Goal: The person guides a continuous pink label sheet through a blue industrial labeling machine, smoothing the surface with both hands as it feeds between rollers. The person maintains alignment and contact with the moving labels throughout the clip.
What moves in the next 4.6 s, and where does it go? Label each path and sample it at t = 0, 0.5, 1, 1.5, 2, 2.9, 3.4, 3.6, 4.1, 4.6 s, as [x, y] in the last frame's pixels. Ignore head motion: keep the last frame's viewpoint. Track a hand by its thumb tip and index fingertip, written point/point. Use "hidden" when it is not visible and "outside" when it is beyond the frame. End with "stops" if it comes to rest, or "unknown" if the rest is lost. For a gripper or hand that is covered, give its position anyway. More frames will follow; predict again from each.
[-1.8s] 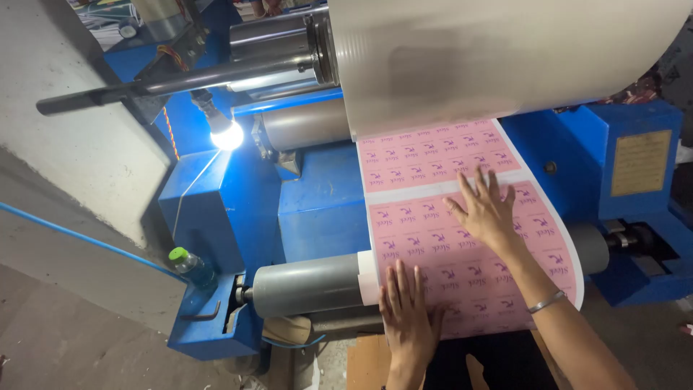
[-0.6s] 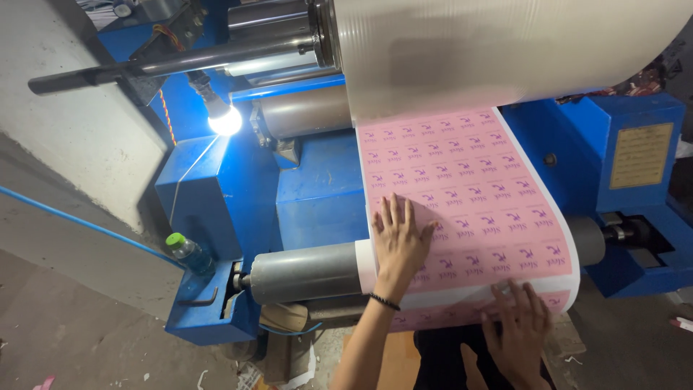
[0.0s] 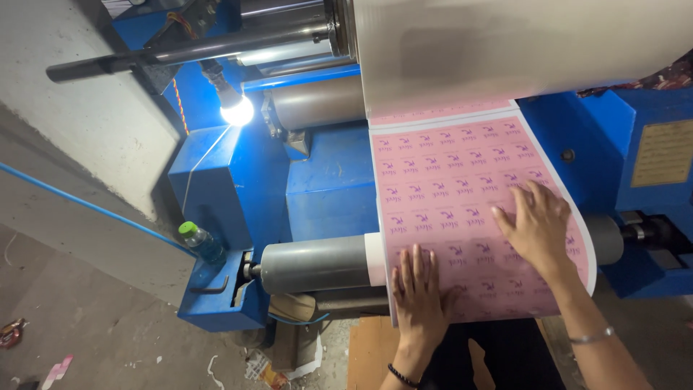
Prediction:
left hand: [460, 287]/[430, 253] [459, 323]/[429, 290] [453, 216]/[423, 181] [452, 227]/[421, 197] [463, 293]/[431, 254] [450, 208]/[418, 186] [462, 262]/[431, 232] [470, 290]/[436, 254] [472, 336]/[443, 306] [443, 211]/[408, 184]
right hand: [494, 210]/[515, 189] [466, 218]/[478, 188] [482, 281]/[501, 243] [500, 288]/[511, 270] [457, 177]/[472, 148] [488, 281]/[505, 249] [513, 263]/[519, 246] [494, 202]/[513, 167] [460, 197]/[473, 170] [480, 251]/[493, 221]

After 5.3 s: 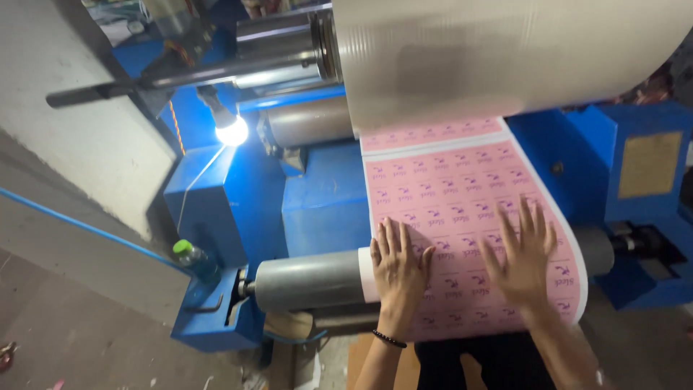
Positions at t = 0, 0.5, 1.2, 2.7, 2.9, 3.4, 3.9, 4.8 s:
left hand: [430, 242]/[396, 220] [446, 318]/[413, 283] [433, 213]/[404, 190] [440, 292]/[412, 250] [444, 260]/[428, 226] [432, 220]/[417, 201] [446, 270]/[427, 239] [444, 220]/[420, 194]
right hand: [483, 242]/[502, 207] [453, 207]/[464, 179] [476, 299]/[487, 269] [470, 275]/[489, 233] [479, 308]/[496, 257] [488, 381]/[495, 333] [462, 235]/[462, 219] [471, 273]/[476, 242]

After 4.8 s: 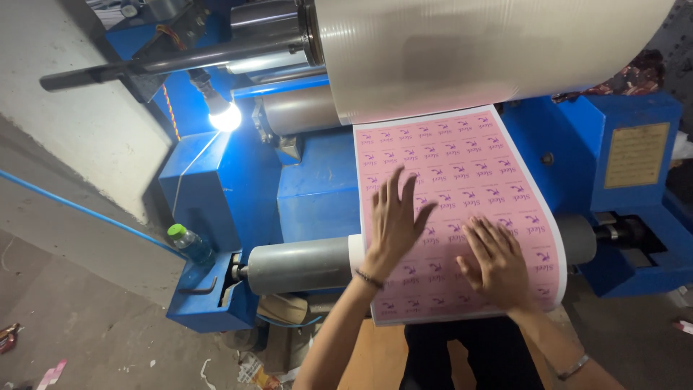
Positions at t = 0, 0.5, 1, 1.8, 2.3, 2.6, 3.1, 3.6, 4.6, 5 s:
left hand: [435, 205]/[411, 179] [438, 216]/[405, 193] [448, 276]/[418, 243] [441, 189]/[410, 166] [445, 240]/[412, 213] [451, 271]/[418, 241] [427, 270]/[412, 256] [410, 177]/[383, 161] [431, 257]/[384, 235] [430, 291]/[388, 264]
right hand: [460, 256]/[466, 227] [485, 287]/[489, 269] [455, 184]/[470, 154] [468, 274]/[485, 241] [489, 288]/[498, 270] [457, 194]/[471, 166] [468, 227]/[480, 202] [481, 287]/[495, 257] [453, 173]/[491, 147] [422, 218]/[453, 180]

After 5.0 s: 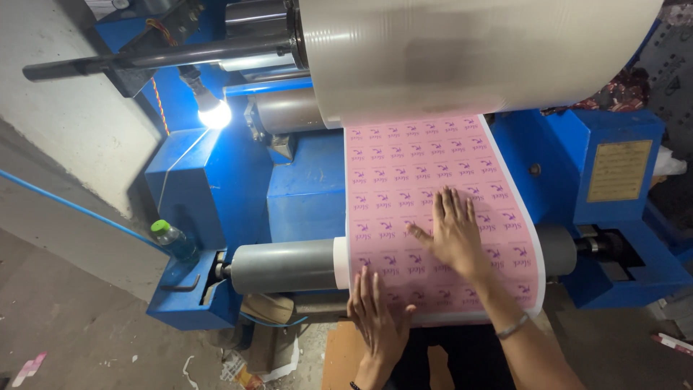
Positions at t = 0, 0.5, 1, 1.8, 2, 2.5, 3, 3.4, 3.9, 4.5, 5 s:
left hand: [413, 298]/[372, 271] [400, 200]/[356, 183] [414, 207]/[370, 189] [422, 295]/[377, 266] [417, 315]/[381, 287] [399, 233]/[363, 206] [401, 207]/[366, 186] [409, 245]/[373, 220] [416, 303]/[383, 273] [399, 261]/[371, 237] [396, 203]/[353, 187]
right hand: [408, 225]/[440, 188] [417, 277]/[451, 239] [439, 323]/[458, 296] [428, 196]/[469, 170] [433, 216]/[471, 188] [448, 269]/[485, 240] [463, 322]/[488, 299] [492, 240]/[528, 216] [440, 194]/[470, 168] [455, 255]/[483, 226] [466, 312]/[494, 283]

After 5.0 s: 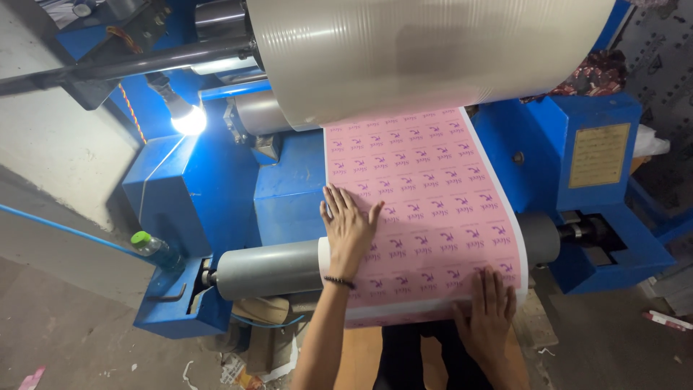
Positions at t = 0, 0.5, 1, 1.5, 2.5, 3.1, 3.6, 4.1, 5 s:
left hand: [379, 201]/[336, 187] [395, 256]/[347, 234] [402, 314]/[354, 287] [404, 272]/[364, 242] [381, 256]/[340, 232] [403, 330]/[356, 295] [388, 195]/[349, 172] [388, 223]/[354, 205] [402, 285]/[377, 263]
right hand: [455, 304]/[481, 274] [477, 224]/[527, 194] [412, 206]/[437, 175] [430, 257]/[452, 224] [470, 241]/[511, 208] [429, 220]/[459, 190] [445, 269]/[475, 240] [479, 287]/[499, 267] [441, 249]/[465, 218]

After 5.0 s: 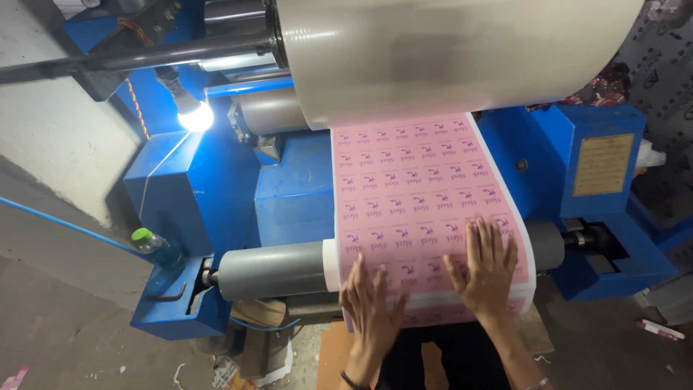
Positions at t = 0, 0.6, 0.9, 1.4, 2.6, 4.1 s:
left hand: [407, 290]/[382, 267] [388, 195]/[360, 174] [395, 215]/[366, 192] [405, 268]/[376, 237] [395, 226]/[371, 198] [393, 346]/[379, 322]
right hand: [447, 255]/[472, 224] [459, 317]/[481, 293] [473, 330]/[489, 311] [458, 214]/[475, 184] [467, 305]/[484, 271] [483, 295]/[499, 266]

